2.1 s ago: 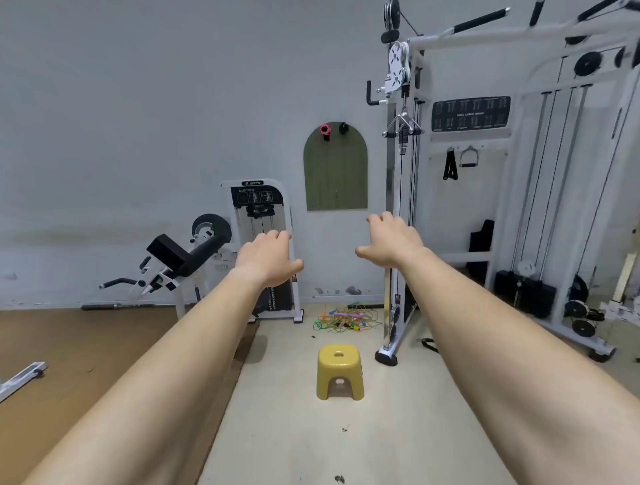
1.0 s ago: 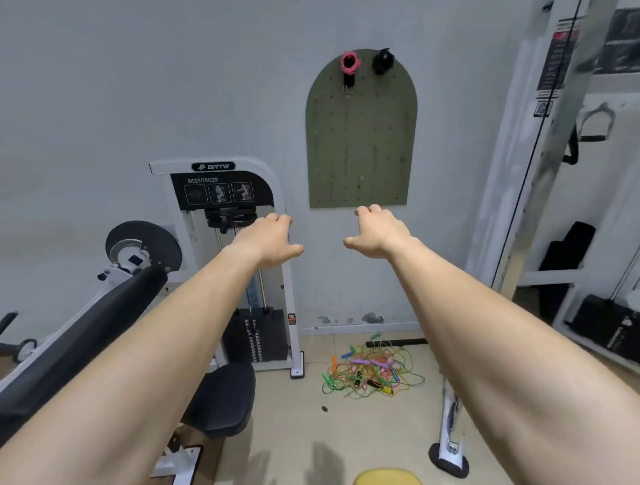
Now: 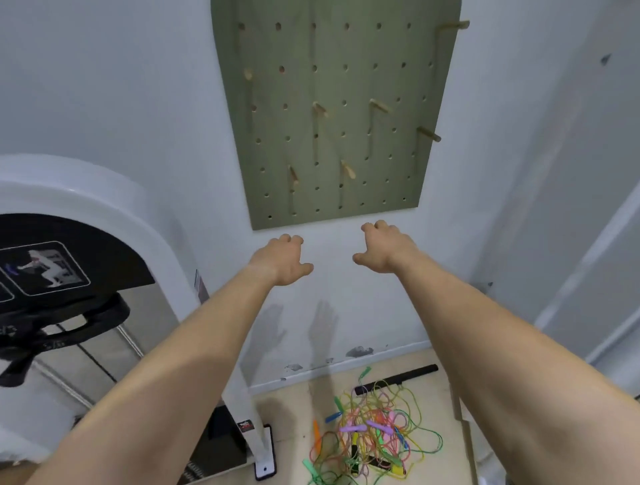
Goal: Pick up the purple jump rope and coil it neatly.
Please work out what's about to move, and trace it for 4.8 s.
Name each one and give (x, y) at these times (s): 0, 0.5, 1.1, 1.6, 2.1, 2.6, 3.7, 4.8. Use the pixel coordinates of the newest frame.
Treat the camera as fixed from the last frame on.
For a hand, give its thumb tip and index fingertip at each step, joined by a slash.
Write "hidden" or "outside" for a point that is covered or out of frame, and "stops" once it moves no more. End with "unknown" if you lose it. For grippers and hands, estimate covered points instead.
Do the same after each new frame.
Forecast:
purple-handled jump rope with yellow-green cord: (367, 427) (367, 427) (367, 427) (367, 427) (367, 427) (365, 423) (354, 410) (331, 423)
left hand: (310, 264)/(298, 239) (333, 233)/(320, 219) (340, 346)/(330, 340) (336, 412)/(326, 406) (340, 450)/(331, 444) (354, 434)/(352, 425) (341, 416)/(345, 424) (325, 419)/(335, 428)
right hand: (356, 256)/(367, 232) (367, 225)/(372, 211) (361, 346)/(362, 333) (344, 419)/(346, 407) (354, 450)/(355, 439) (377, 435)/(379, 427) (372, 436)/(374, 442) outside

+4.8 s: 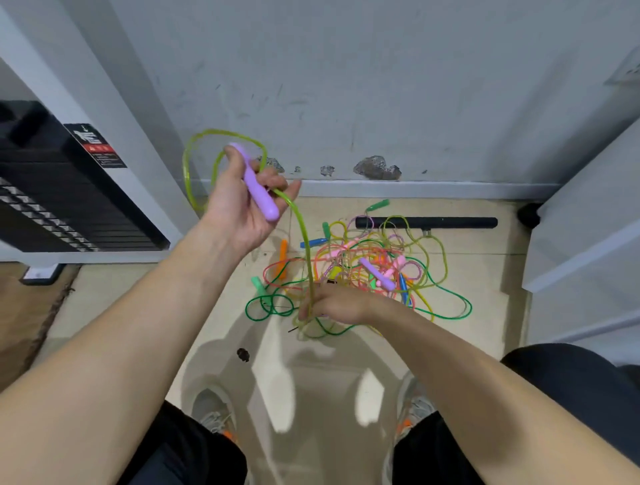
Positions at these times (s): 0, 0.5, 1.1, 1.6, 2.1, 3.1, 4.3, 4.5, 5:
purple-handled jump rope with yellow-green cord: (275, 200) (329, 218) (323, 206) (273, 197) (342, 209) (271, 188) (332, 175) (330, 168) (296, 223)
left hand: (233, 145)/(253, 167) (334, 201)/(340, 238) (325, 186)/(320, 203) (286, 190)/(285, 199) (364, 233)/(360, 236) (297, 194)/(297, 201) (319, 125)/(324, 141) (315, 114)/(329, 142) (283, 182)/(283, 198)
right hand: (311, 316)/(302, 321) (342, 200)/(336, 214) (384, 242)/(370, 227) (349, 241)/(354, 261) (372, 184)/(359, 190) (388, 243)/(384, 236) (355, 276)/(398, 266) (343, 276)/(353, 262) (367, 231)/(360, 249)

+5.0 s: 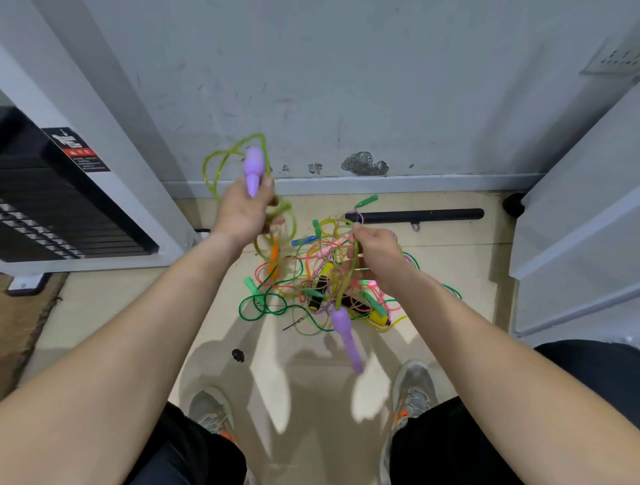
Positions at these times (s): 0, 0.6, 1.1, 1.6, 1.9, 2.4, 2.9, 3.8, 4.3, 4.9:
purple-handled jump rope with yellow-green cord: (285, 220) (337, 275) (330, 275) (333, 275) (335, 269) (330, 271) (331, 289) (328, 302) (323, 305) (316, 290)
left hand: (269, 179)/(270, 195) (320, 243)/(329, 261) (334, 236)/(340, 257) (342, 250)/(355, 260) (345, 254)/(347, 265) (332, 264)/(334, 271) (337, 239)/(361, 265) (334, 293)/(349, 284) (336, 257)/(331, 283) (319, 250)/(325, 249)
right hand: (355, 225)/(349, 243) (371, 217)/(371, 219) (390, 236)/(400, 263) (357, 255)/(353, 245) (370, 247)/(370, 232) (363, 236)/(357, 240) (341, 248)/(354, 261) (346, 266)/(348, 259) (355, 256)/(364, 261) (335, 273)/(333, 277)

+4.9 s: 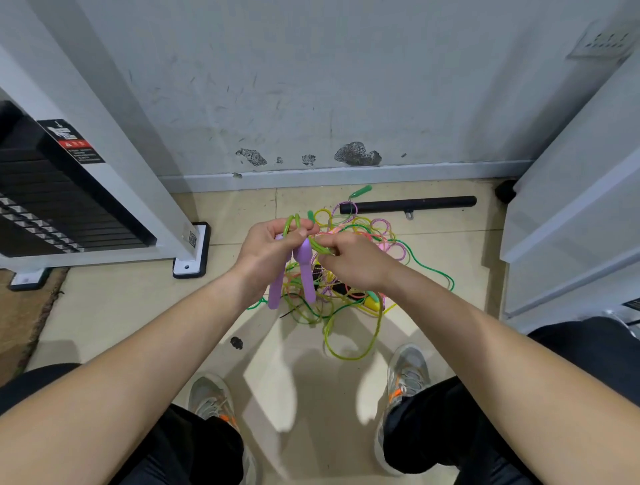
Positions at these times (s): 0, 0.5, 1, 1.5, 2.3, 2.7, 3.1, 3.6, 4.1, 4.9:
purple-handled jump rope with yellow-green cord: (305, 270) (316, 278) (309, 269) (316, 279) (293, 242) (294, 268) (305, 279) (316, 278) (300, 263) (303, 267)
left hand: (307, 230)/(313, 230) (314, 239)/(315, 232) (312, 229)/(320, 229) (304, 250)/(319, 235) (276, 218)/(276, 220) (275, 218)/(280, 230) (324, 255)/(307, 267) (333, 247)/(330, 260) (283, 206)/(295, 221) (303, 250)/(310, 244)
right hand: (324, 254)/(322, 258) (326, 240)/(319, 241) (317, 246)/(300, 236) (313, 246)/(301, 224) (287, 263)/(292, 264) (302, 237)/(300, 255) (351, 217)/(372, 233) (356, 202)/(359, 233) (335, 238)/(332, 261) (353, 202)/(359, 221)

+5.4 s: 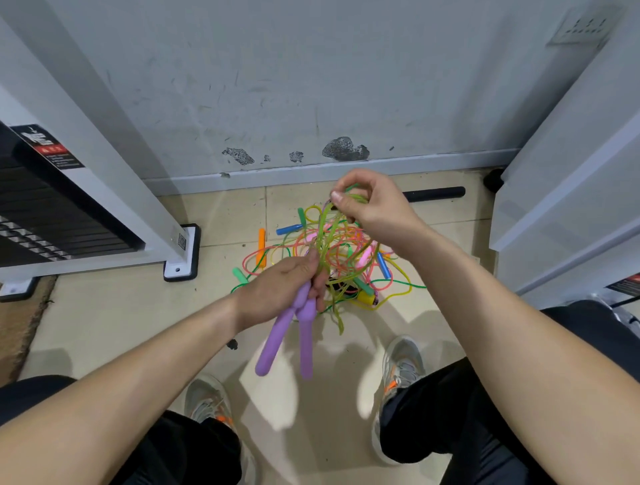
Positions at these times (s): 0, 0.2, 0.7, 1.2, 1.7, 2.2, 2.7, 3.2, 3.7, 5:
purple-handled jump rope with yellow-green cord: (308, 290) (297, 282) (302, 283) (288, 273) (289, 271) (290, 269) (294, 232) (285, 230) (280, 235) (287, 237)
left hand: (323, 250)/(315, 289) (307, 237)/(295, 266) (299, 234)/(313, 249) (275, 216)/(294, 221) (282, 221)/(299, 213) (281, 231)/(287, 211) (287, 212)/(278, 203) (271, 207)/(262, 200) (269, 199)/(271, 206) (288, 234)/(266, 222)
right hand: (333, 196)/(337, 198) (338, 223)/(335, 230) (306, 231)/(309, 228) (294, 246)/(306, 260) (294, 252)/(303, 260) (289, 247)/(280, 229) (288, 257)/(275, 228) (286, 262)/(279, 263) (298, 275)/(295, 284) (296, 259)/(300, 229)

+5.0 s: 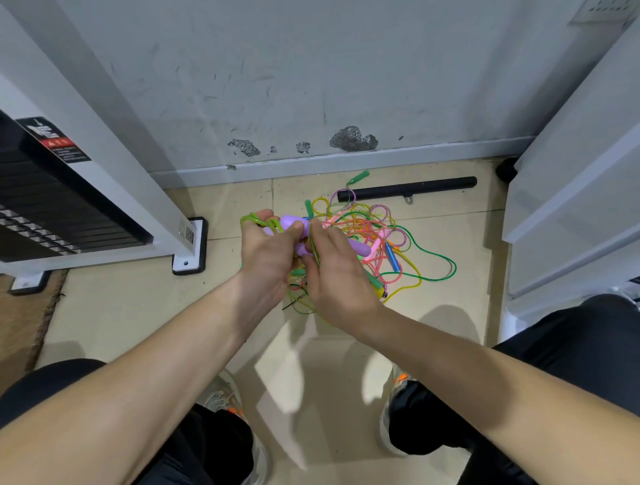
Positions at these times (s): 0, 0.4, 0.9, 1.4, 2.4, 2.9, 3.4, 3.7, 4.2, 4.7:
purple-handled jump rope with yellow-green cord: (298, 230) (313, 215) (304, 212) (327, 236) (320, 231) (314, 219) (313, 212) (314, 243) (305, 211) (305, 207)
left hand: (299, 227)/(276, 215) (298, 208)/(280, 205) (298, 200)/(290, 206) (330, 226)/(316, 208) (318, 213)/(305, 189) (318, 223)/(307, 186) (301, 196)/(293, 197) (318, 232)/(307, 196) (308, 199)/(276, 168) (289, 193)/(292, 197)
right hand: (307, 253)/(311, 222) (300, 244)/(302, 203) (303, 247)/(305, 232) (355, 251)/(370, 252) (333, 266)/(330, 257) (335, 247)/(327, 247) (317, 240)/(317, 268) (329, 255)/(349, 257) (331, 232)/(322, 241) (317, 236)/(338, 263)

